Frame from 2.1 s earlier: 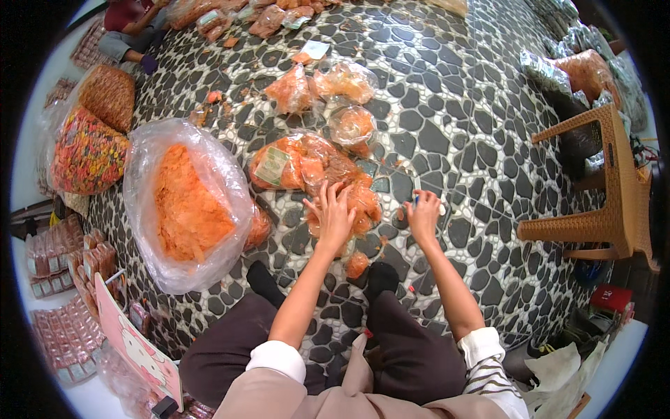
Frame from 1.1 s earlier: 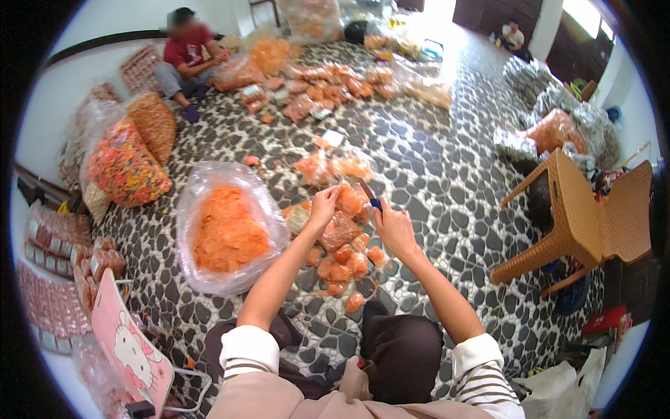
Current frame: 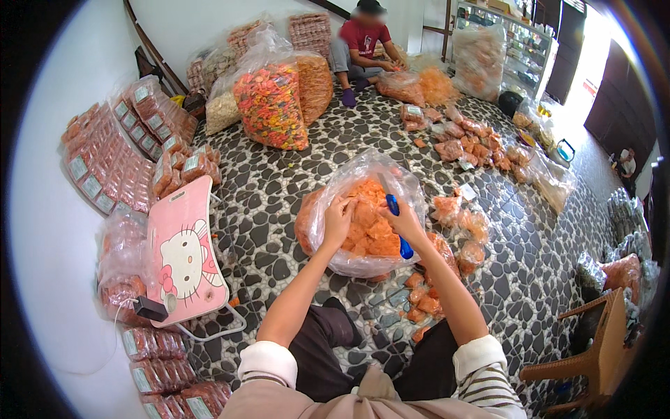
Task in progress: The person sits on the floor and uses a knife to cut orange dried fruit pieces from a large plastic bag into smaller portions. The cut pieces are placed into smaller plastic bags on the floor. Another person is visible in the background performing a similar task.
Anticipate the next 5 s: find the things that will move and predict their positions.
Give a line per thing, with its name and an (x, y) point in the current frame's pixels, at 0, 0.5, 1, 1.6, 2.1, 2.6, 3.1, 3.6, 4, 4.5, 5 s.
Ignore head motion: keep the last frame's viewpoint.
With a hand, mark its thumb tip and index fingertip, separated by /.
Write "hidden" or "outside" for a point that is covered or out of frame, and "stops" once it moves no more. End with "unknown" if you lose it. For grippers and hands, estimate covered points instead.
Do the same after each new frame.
blue-handled knife: (394, 207) (402, 209) (403, 208) (397, 201) (399, 206) (405, 230) (432, 237) (486, 303) (466, 294) (457, 230) (408, 230)
small packet of orange chips: (365, 213) (378, 211) (381, 221) (369, 222) (376, 204) (386, 217) (405, 227) (477, 287) stops
small packet of orange chips: hidden hidden hidden hidden hidden hidden hidden hidden (428, 273) (428, 219) (369, 201)
left hand: (356, 200)/(357, 198) (377, 224)/(384, 211) (372, 231)/(373, 222) (357, 202)/(361, 206) (369, 202)/(361, 199) (377, 205)/(373, 203) (383, 210)/(378, 210) (454, 272)/(448, 265) (431, 273)/(438, 266) (422, 210)/(422, 211) (356, 194)/(354, 195)
right hand: (381, 209)/(387, 207) (388, 215)/(393, 214) (396, 217)/(400, 216) (382, 208)/(386, 210) (385, 206)/(386, 210) (391, 223)/(391, 227) (420, 224)/(422, 224) (481, 298)/(480, 301) (463, 294)/(463, 296) (449, 235)/(456, 235) (405, 230)/(413, 231)

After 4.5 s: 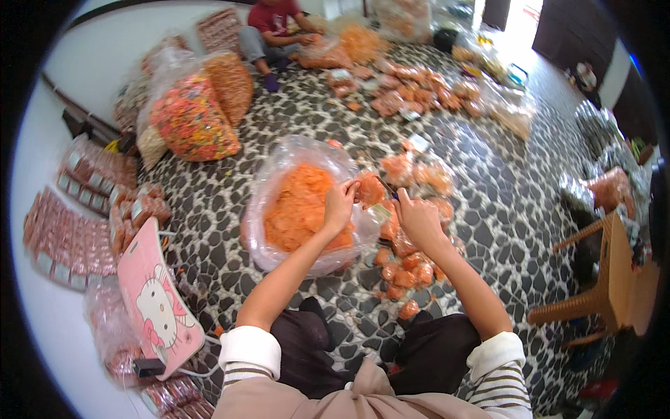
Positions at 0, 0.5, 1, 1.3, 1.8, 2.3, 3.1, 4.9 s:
blue-handled knife: (398, 198) (350, 209) (340, 191) (336, 187) (346, 213) (341, 194) (339, 199) (327, 209)
small packet of orange chips: (368, 190) (295, 191) (309, 197) (306, 198) (284, 191) (309, 197) (315, 195) (310, 214)
left hand: (358, 182)/(360, 183) (281, 188)/(282, 188) (313, 197)/(311, 186) (312, 197)/(305, 186) (281, 185)/(278, 178) (314, 200)/(307, 183) (322, 199)/(311, 187) (308, 198)/(305, 196)
right hand: (394, 202)/(403, 199) (345, 209)/(355, 207) (323, 192)/(331, 192) (328, 188)/(335, 184) (335, 211)/(342, 207) (323, 193)/(331, 193) (323, 198)/(329, 196) (318, 213)/(318, 206)

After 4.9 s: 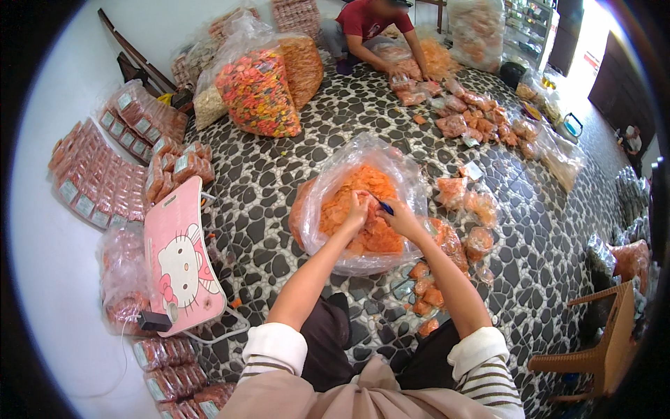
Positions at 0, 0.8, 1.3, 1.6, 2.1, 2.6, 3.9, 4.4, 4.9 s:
blue-handled knife: (387, 208) (406, 192) (411, 191) (440, 203) (490, 286) (482, 275) (399, 230) (406, 202) (414, 205)
small packet of orange chips: (370, 209) (379, 200) (384, 197) (411, 200) (478, 272) (486, 273) hidden hidden hidden
small packet of orange chips: hidden hidden hidden hidden (433, 273) (435, 272) (355, 196) (375, 205) (389, 208)
left hand: (369, 194)/(366, 191) (373, 198)/(371, 187) (379, 191)/(374, 182) (397, 194)/(392, 183) (443, 278)/(444, 268) (442, 274)/(443, 268) (352, 184)/(351, 183) (376, 199)/(372, 193) (376, 219)/(379, 211)
right hand: (378, 210)/(379, 204) (392, 191)/(394, 184) (397, 193)/(400, 191) (426, 198)/(427, 198) (484, 268)/(491, 271) (476, 270)/(479, 270) (393, 228)/(400, 227) (390, 205)/(396, 206) (402, 208)/(408, 207)

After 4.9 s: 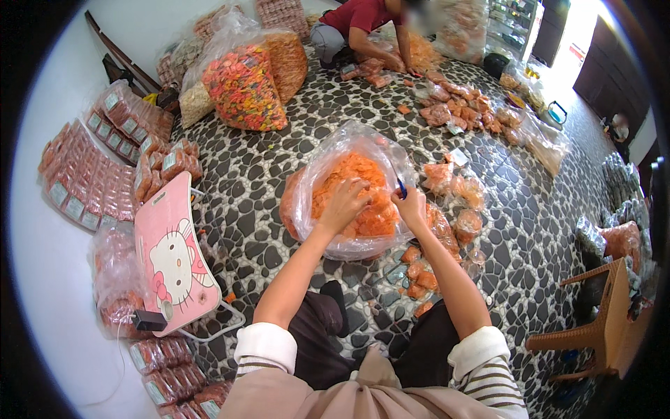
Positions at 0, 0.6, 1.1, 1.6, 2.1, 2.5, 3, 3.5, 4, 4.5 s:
blue-handled knife: (403, 192) (404, 204) (400, 201) (406, 201) (477, 238) (468, 280) (471, 248) (395, 193) (388, 217) (397, 188)
small packet of orange chips: (379, 196) (371, 200) (372, 200) (378, 200) (463, 225) (475, 259) hidden hidden hidden hidden
small packet of orange chips: (449, 260) (449, 260) (449, 260) (449, 260) (449, 260) (443, 261) (449, 238) (368, 180) (346, 188) (372, 194)
left hand: (367, 206)/(370, 198) (359, 192)/(362, 192) (360, 188)/(363, 190) (367, 191)/(365, 183) (417, 256)/(420, 249) (439, 262)/(447, 254) (453, 234)/(452, 227) (367, 176)/(366, 169) (337, 173)/(336, 170) (369, 188)/(366, 180)
right hand: (392, 195)/(397, 195) (390, 196)/(388, 194) (383, 194)/(386, 198) (391, 192)/(391, 194) (463, 239)/(468, 240) (464, 274)/(468, 273) (468, 245)/(470, 247) (392, 197)/(402, 198) (380, 213)/(387, 213) (382, 187)/(386, 190)

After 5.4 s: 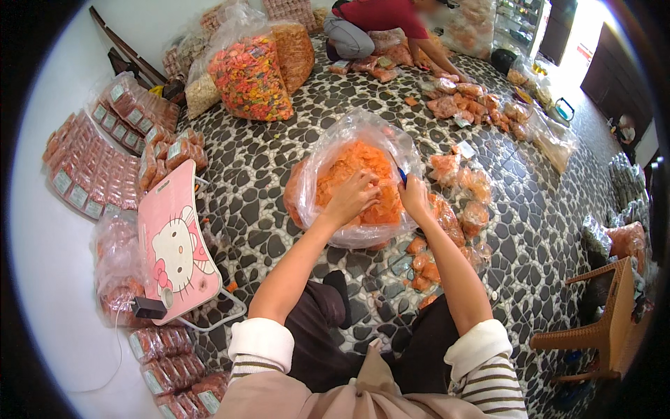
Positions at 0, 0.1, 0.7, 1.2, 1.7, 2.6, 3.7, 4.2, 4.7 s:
blue-handled knife: (403, 177) (403, 179) (403, 181) (403, 183) (403, 180) (402, 169) (500, 258) (481, 275) (464, 194)
small packet of orange chips: (385, 192) (385, 193) (374, 179) (377, 185) (377, 179) (375, 179) (480, 253) (480, 253) hidden
small packet of orange chips: (452, 274) (452, 274) (452, 274) (452, 274) (452, 274) (452, 274) (452, 274) (453, 268) (438, 186)
left hand: (378, 201)/(376, 192) (378, 201)/(374, 192) (363, 173)/(367, 171) (367, 179)/(366, 173) (363, 178)/(366, 177) (358, 178)/(359, 177) (441, 260)/(441, 258) (455, 278)/(451, 263) (434, 188)/(427, 175)
right hand: (401, 183)/(405, 184) (399, 185)/(403, 185) (388, 184)/(391, 185) (387, 181)/(390, 183) (391, 171)/(390, 173) (383, 175)/(389, 173) (495, 261)/(501, 254) (476, 277)/(479, 273) (447, 190)/(449, 193)

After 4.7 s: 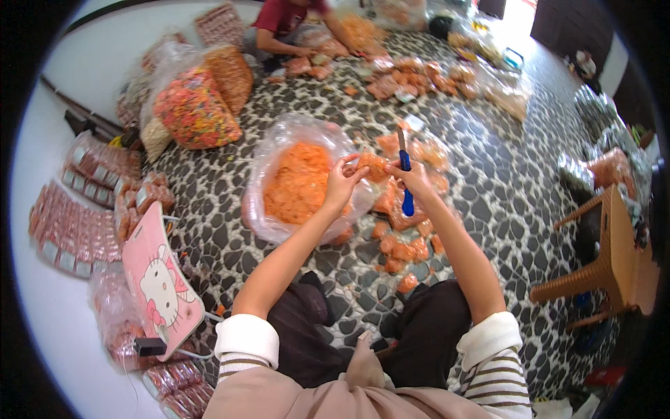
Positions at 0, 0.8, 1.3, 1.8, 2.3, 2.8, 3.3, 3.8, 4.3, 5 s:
blue-handled knife: (405, 168) (319, 176) (337, 192) (336, 168) (326, 168) (329, 188) (333, 174) (339, 168) (327, 177) (328, 182)
small packet of orange chips: (373, 167) (292, 176) (281, 171) (307, 177) (299, 175) (287, 176) (305, 177) (317, 182) (313, 185) (304, 182)
left hand: (369, 170)/(361, 159) (291, 169)/(291, 167) (270, 169)/(269, 166) (299, 169)/(303, 168) (299, 172)/(294, 165) (281, 171)/(278, 167) (305, 175)/(300, 167) (319, 193)/(320, 177) (313, 192)/(311, 182) (308, 189)/(305, 183)
right hand: (385, 169)/(389, 170) (322, 182)/(327, 177) (333, 191)/(337, 187) (321, 178)/(330, 169) (320, 174)/(326, 166) (327, 191)/(327, 185) (319, 180)/(327, 170) (332, 172)/(337, 169) (326, 185)/(321, 172) (320, 189)/(319, 181)

